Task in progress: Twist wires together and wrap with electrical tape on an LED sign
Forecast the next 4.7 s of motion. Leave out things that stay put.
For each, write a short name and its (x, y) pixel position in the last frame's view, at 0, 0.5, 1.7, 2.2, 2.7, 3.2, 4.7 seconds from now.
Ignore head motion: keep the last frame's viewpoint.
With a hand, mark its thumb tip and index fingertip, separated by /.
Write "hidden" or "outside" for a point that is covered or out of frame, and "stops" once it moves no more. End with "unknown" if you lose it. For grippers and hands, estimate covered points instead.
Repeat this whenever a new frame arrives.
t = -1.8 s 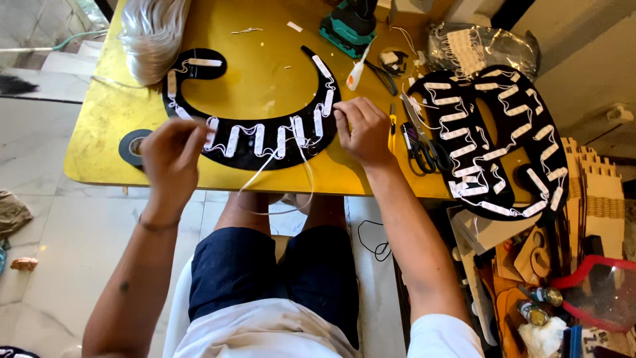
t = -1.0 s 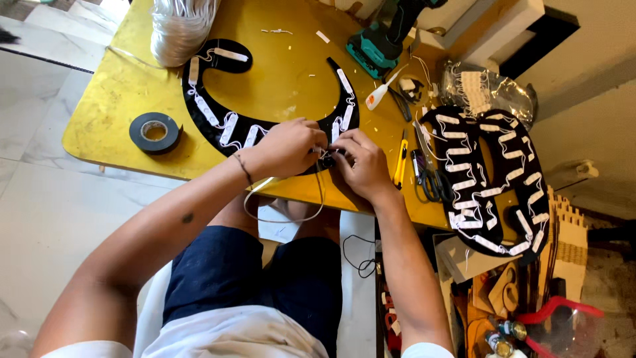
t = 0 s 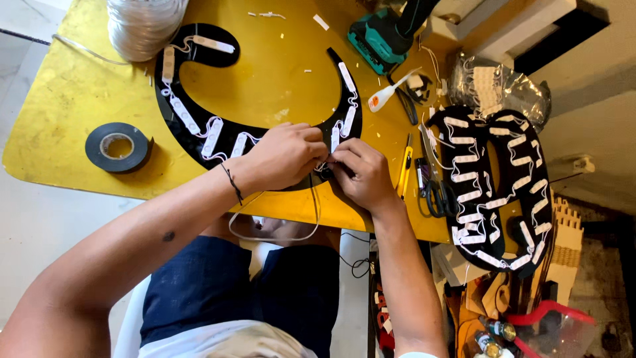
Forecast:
left hand: (320, 162)/(314, 160) (321, 157)/(316, 156) (327, 155)/(319, 154) (325, 154)/(318, 152) (328, 150)/(322, 147) (325, 159)/(323, 155) (325, 149)/(323, 147)
right hand: (330, 161)/(330, 161) (333, 159)/(333, 162) (333, 161)/(333, 160) (329, 162)/(330, 160) (324, 162)/(331, 158) (338, 153)/(338, 156) (398, 186)/(403, 173)

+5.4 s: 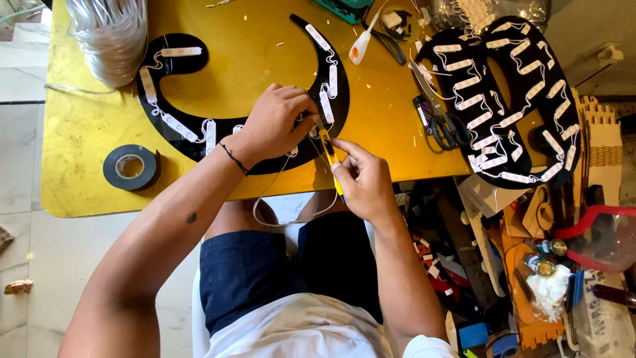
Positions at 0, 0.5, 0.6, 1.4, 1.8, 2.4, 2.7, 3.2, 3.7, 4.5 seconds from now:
yellow utility knife: (331, 158) (325, 161) (324, 162) (325, 156) (323, 158) (322, 161) (321, 167) (339, 161) (328, 159) (325, 169)
left hand: (316, 119)/(313, 117) (315, 120)/(310, 116) (315, 119)/(310, 116) (314, 115)/(309, 114) (314, 113)/(310, 114) (315, 111)/(309, 112) (314, 109)/(307, 111) (310, 104)/(304, 110) (304, 105)/(302, 111) (304, 102)/(301, 110)
right hand: (337, 163)/(331, 141) (331, 171)/(325, 148) (331, 174)/(325, 150) (332, 165)/(326, 141) (331, 167)/(326, 143) (330, 172)/(325, 148) (327, 180)/(323, 154) (342, 175)/(337, 147) (327, 168)/(327, 141) (325, 182)/(324, 156)

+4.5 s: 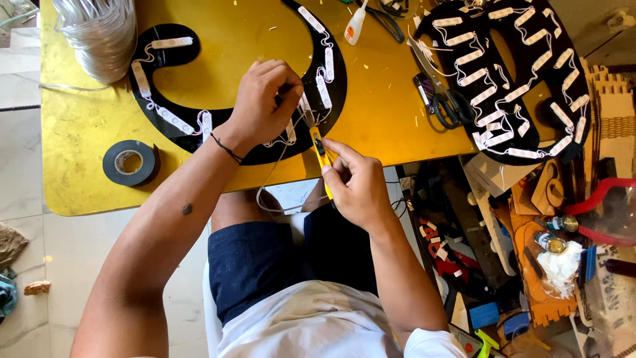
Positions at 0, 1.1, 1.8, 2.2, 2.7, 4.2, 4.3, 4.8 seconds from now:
yellow utility knife: (321, 151) (384, 85) stops
left hand: (298, 86)/(296, 94) (323, 107)/(323, 105) (320, 116)/(325, 116) (313, 118)/(315, 117) (315, 120)/(313, 119) (313, 119)/(314, 113) (313, 119)/(314, 114) (320, 123)/(320, 121)
right hand: (325, 166)/(322, 140) (349, 107)/(343, 88) (331, 107)/(333, 113) (327, 115)/(327, 117) (325, 118)/(327, 117) (333, 109)/(333, 109) stops

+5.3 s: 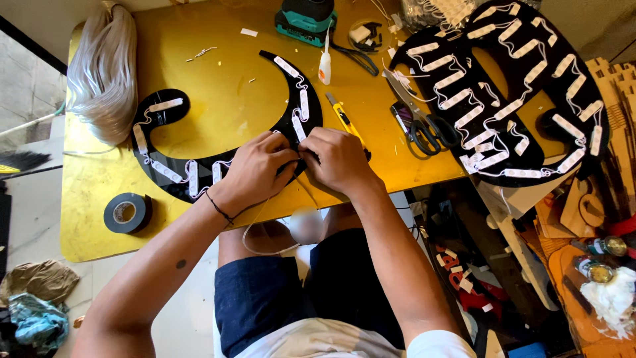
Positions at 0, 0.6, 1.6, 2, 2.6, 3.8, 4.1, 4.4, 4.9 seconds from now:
right hand: (302, 152)/(303, 152) (301, 159)/(302, 157) (308, 156)/(309, 157) (302, 157)/(298, 153) (297, 159)/(298, 161) (293, 152)/(291, 157) (293, 151)/(291, 157) (292, 149)/(290, 153) (292, 147)/(291, 150)

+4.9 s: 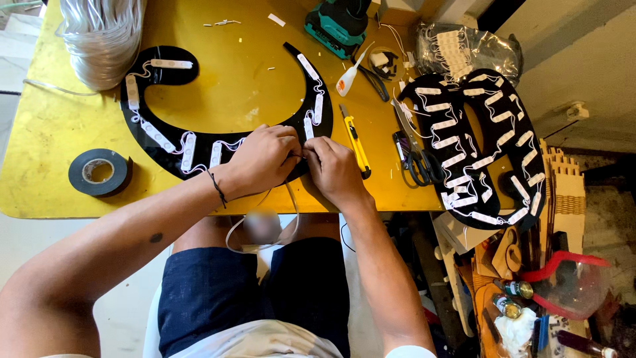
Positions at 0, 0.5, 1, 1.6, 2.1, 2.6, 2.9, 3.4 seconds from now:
right hand: (307, 149)/(305, 151) (313, 158)/(307, 157) (306, 162)/(303, 156) (306, 164)/(307, 159) (307, 162)/(305, 154) (307, 166)/(306, 161) (305, 168)/(307, 162) (306, 161)/(309, 159)

